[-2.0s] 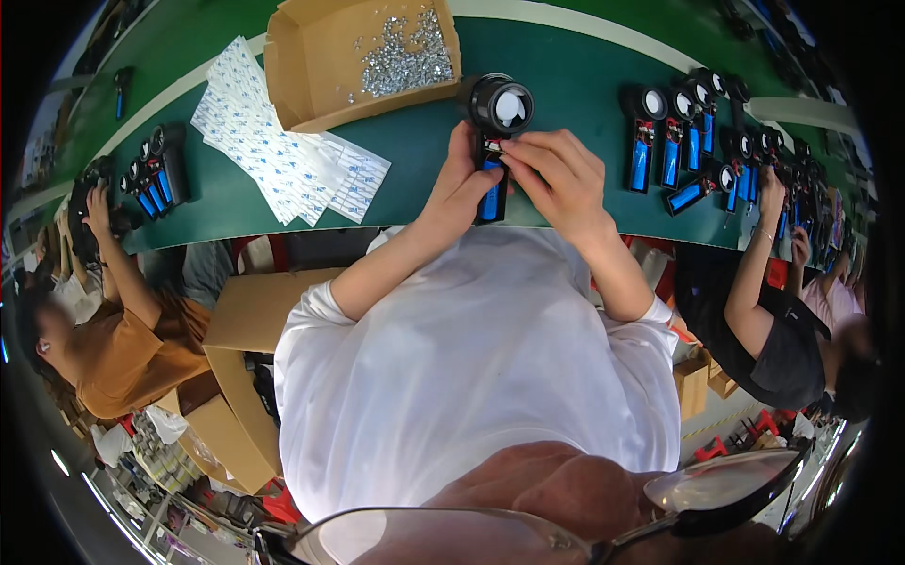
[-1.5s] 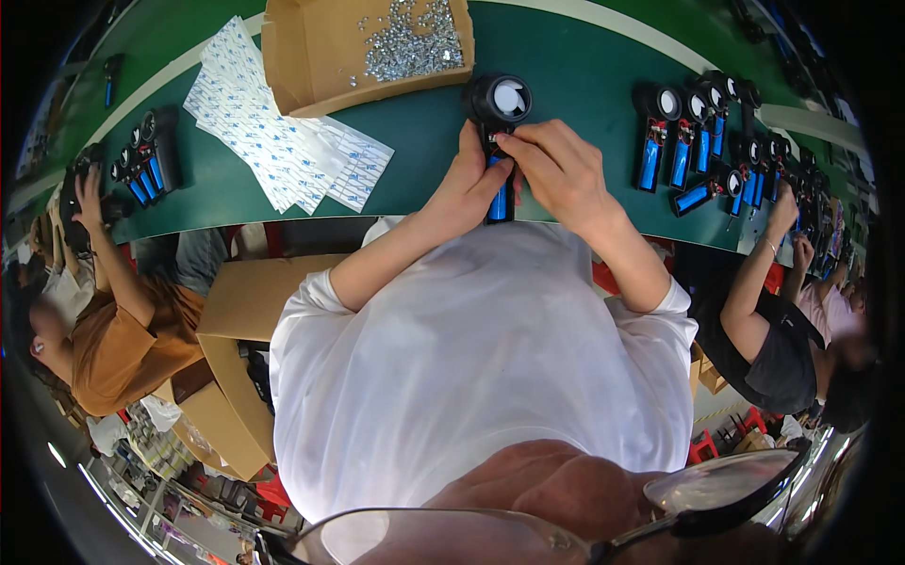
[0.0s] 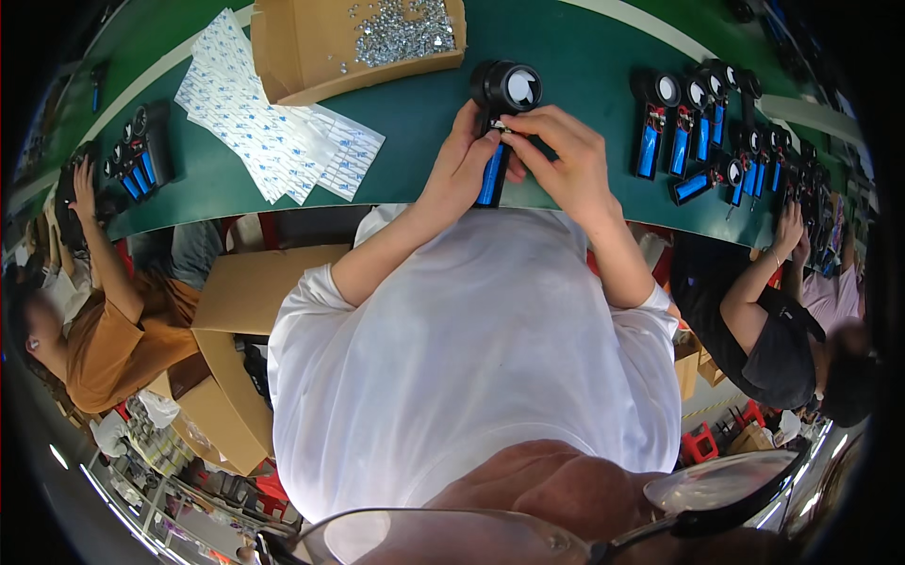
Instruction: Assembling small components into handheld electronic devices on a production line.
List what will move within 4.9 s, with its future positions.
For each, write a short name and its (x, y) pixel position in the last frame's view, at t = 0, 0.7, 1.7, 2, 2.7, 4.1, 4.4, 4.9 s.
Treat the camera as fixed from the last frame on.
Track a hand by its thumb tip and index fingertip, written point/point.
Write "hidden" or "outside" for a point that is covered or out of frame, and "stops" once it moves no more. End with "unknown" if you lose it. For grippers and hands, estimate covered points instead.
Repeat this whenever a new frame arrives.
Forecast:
black handheld fan with blue battery: (499, 131) (492, 120) (505, 117) (515, 117) (514, 119) (502, 116) stops
left hand: (495, 133)/(500, 99) (488, 134)/(486, 95) (485, 107)/(518, 93) (502, 108)/(515, 96) (503, 128)/(507, 95) (494, 133)/(490, 85) (493, 130)/(495, 90) (491, 132)/(501, 100)
right hand: (513, 140)/(510, 122) (505, 137)/(503, 124) (543, 145)/(550, 124) (526, 145)/(535, 129) (526, 143)/(528, 130) (515, 149)/(510, 130) (510, 151)/(511, 135) (509, 163)/(508, 143)

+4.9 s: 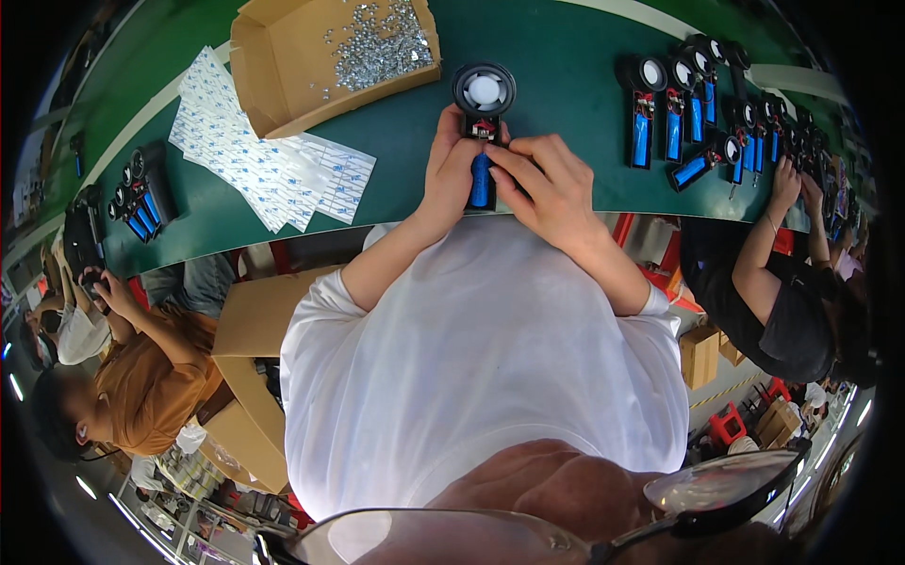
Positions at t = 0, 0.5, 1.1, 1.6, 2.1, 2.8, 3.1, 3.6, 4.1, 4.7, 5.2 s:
black handheld fan with blue battery: (482, 134) (479, 119) (503, 49) outside outside outside outside hidden hidden hidden hidden
black handheld fan with blue battery: (643, 110) (643, 110) (643, 110) (643, 110) (643, 110) (639, 107) (542, 102) (506, 116) (516, 124) stops
left hand: (479, 142)/(485, 108) (489, 130)/(476, 89) (517, 100)/(477, 39) (514, 159)/(502, 93) (515, 156)/(512, 96) (539, 156)/(545, 105) (534, 119)/(525, 93) (508, 132)/(516, 110) (513, 141)/(514, 101) stops
right hand: (500, 171)/(495, 151) (502, 186)/(519, 146) (514, 104)/(528, 71) outside outside (618, 148)/(646, 144) (544, 155)/(569, 130) (543, 139)/(550, 121) (533, 129)/(533, 114) (525, 135)/(533, 122) (526, 136)/(529, 123)

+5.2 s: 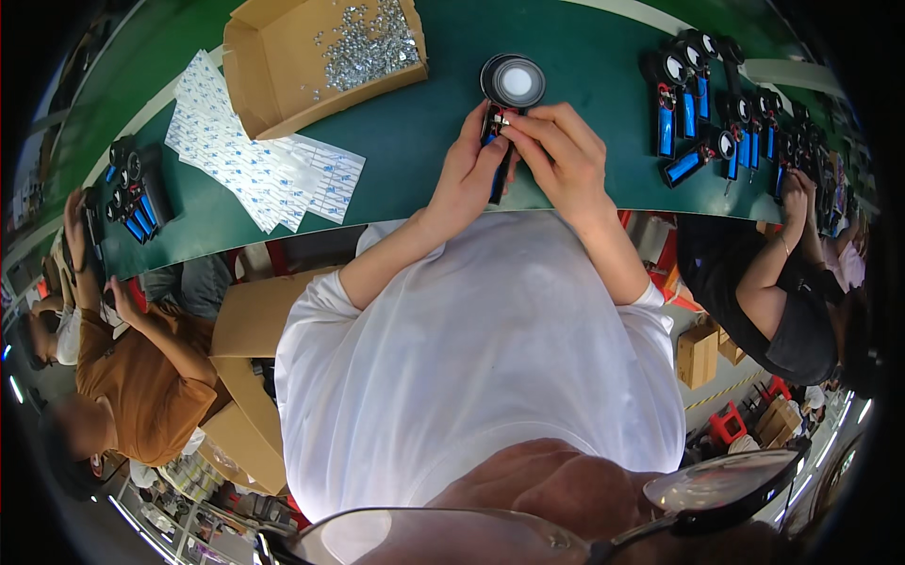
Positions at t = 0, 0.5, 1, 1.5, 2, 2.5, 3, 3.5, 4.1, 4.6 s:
left hand: (501, 138)/(501, 103) (487, 122)/(507, 112) (493, 129)/(506, 107) (492, 132)/(500, 105) (500, 141)/(496, 109) (499, 136)/(491, 101) (506, 144)/(503, 107) (504, 141)/(494, 106) (503, 141)/(510, 117) (500, 133)/(510, 126)
right hand: (513, 133)/(516, 120) (535, 136)/(536, 123) (529, 126)/(530, 111) (519, 142)/(507, 117) (521, 142)/(502, 122) (514, 155)/(509, 123) (524, 150)/(519, 126) (521, 142)/(515, 120) (527, 151)/(523, 128) (531, 145)/(525, 126)

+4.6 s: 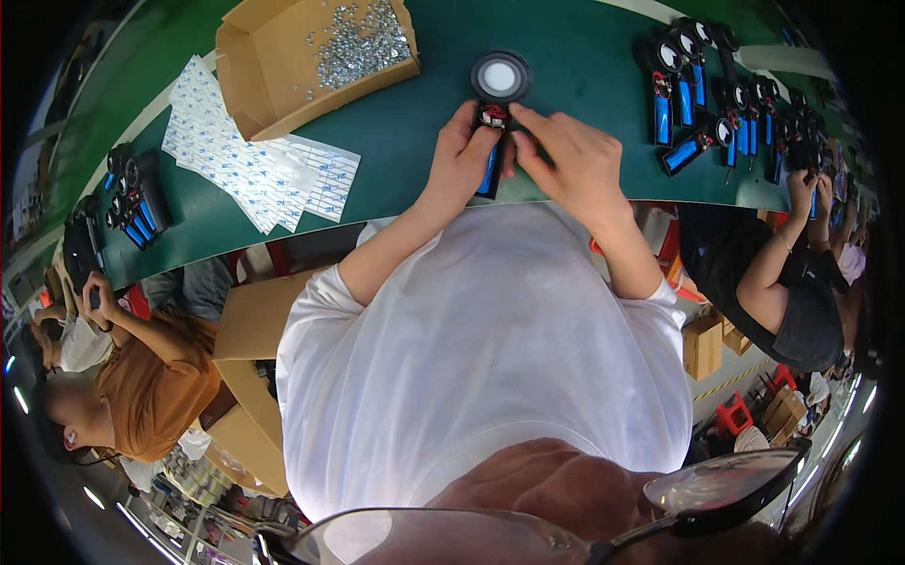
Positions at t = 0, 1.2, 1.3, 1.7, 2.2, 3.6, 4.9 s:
black handheld fan with blue battery: (493, 121) (510, 128) (509, 128) (506, 130) (509, 133) (513, 134) (499, 126)
left hand: (495, 125)/(505, 118) (507, 151)/(512, 126) (507, 151)/(511, 125) (506, 155)/(500, 120) (508, 158)/(506, 125) (515, 162)/(509, 129) (490, 121)/(509, 129)
right hand: (527, 136)/(520, 117) (523, 145)/(523, 133) (523, 147)/(522, 134) (517, 156)/(518, 148) (522, 162)/(522, 153) (533, 154)/(527, 145) (521, 140)/(530, 124)

